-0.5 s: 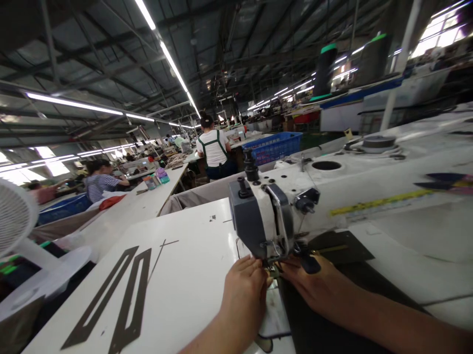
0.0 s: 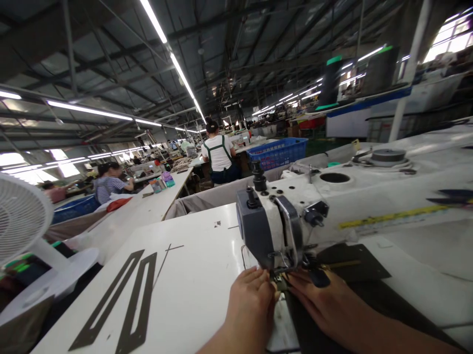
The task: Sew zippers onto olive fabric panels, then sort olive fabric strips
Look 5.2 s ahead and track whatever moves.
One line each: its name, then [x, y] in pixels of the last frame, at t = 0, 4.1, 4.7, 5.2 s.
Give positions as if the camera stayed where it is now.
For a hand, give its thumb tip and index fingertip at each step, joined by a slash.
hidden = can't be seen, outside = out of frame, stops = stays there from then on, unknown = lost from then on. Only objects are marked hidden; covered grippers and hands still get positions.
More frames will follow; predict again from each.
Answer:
left hand: [279, 290]/[279, 299] outside outside unknown
right hand: [296, 284]/[280, 285] outside/[396, 345] [391, 346]/[392, 352] [327, 311]/[325, 330]

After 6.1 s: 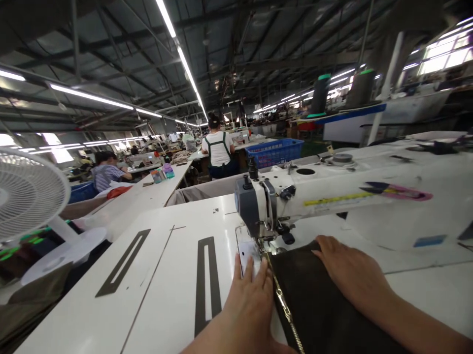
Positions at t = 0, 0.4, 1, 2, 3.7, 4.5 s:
olive fabric panel with brass zipper: [318, 303] [322, 306] [324, 301] [321, 290] [317, 302] [322, 300]
olive slotted fabric strip: [207, 283] [207, 283] [207, 283] [207, 283] [224, 318] [282, 308]
left hand: [299, 330]/[278, 273] outside/[281, 271] outside/[285, 317] [262, 306]/[268, 279] outside/[228, 335] [271, 294]/[273, 278]
right hand: [318, 253]/[315, 250] [303, 312]/[281, 278] [292, 301]/[276, 277] [283, 298]/[279, 290] [293, 303]/[274, 275] [299, 308]/[275, 279]

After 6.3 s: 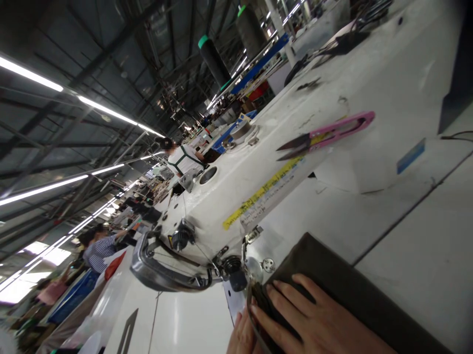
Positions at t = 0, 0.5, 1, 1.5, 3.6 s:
olive fabric panel with brass zipper: [329, 305] [333, 306] [331, 306] [322, 316] [313, 280]
olive slotted fabric strip: [263, 323] [262, 322] [277, 335] [284, 350] [278, 317]
right hand: [276, 327]/[255, 305] [275, 328]/[255, 305] [276, 342]/[264, 309] [305, 346]/[257, 324] [273, 306]/[251, 286]

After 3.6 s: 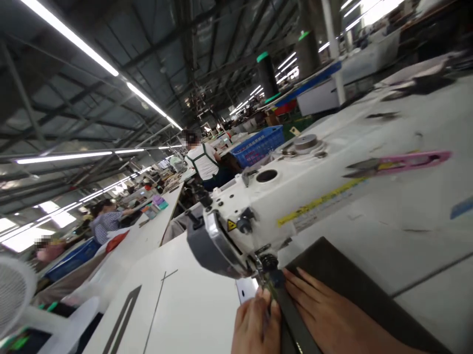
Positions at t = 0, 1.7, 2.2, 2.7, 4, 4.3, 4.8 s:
olive fabric panel with brass zipper: [336, 300] [336, 302] [327, 288] [319, 287] [318, 282] [318, 284] [318, 287]
olive slotted fabric strip: [293, 326] [299, 337] [290, 317] [281, 315] [290, 302] stops
left hand: [270, 315]/[279, 303] [285, 330]/[289, 327] [273, 305]/[277, 301] [279, 320]/[283, 301] [285, 334]/[298, 323] [286, 336]/[298, 320] [289, 335]/[296, 315]

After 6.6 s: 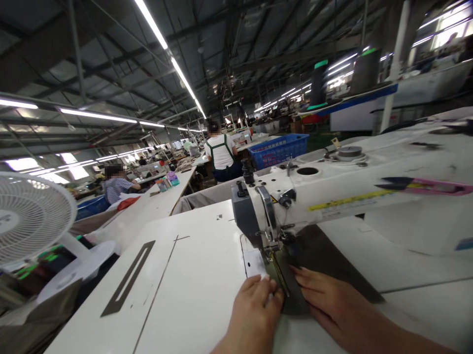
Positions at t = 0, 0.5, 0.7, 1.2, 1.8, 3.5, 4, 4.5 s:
olive fabric panel with brass zipper: [321, 270] [315, 264] [312, 259] [308, 253] [304, 250] [316, 265] [322, 276] [327, 287]
olive slotted fabric strip: [282, 277] [279, 270] [278, 264] [276, 258] [272, 255] hidden hidden [324, 271]
left hand: [283, 301]/[287, 295] [274, 279]/[280, 282] [267, 268]/[273, 273] [265, 270]/[272, 271] [272, 267]/[270, 272] [254, 254]/[263, 277] unknown
right hand: [307, 299]/[280, 292] [299, 290]/[273, 282] [292, 280]/[271, 276] [290, 266]/[275, 265] [288, 261]/[276, 264] [295, 285]/[291, 289] unknown

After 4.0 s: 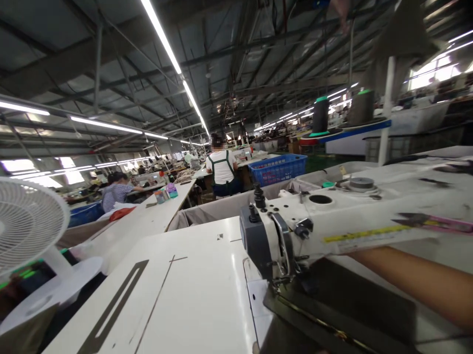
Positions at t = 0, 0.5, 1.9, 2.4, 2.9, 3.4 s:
olive fabric panel with brass zipper: [340, 318] [348, 333] [347, 322] [354, 332] [348, 333] [340, 321]
olive slotted fabric strip: hidden [342, 311] [342, 291] [341, 287] [336, 280] [333, 280]

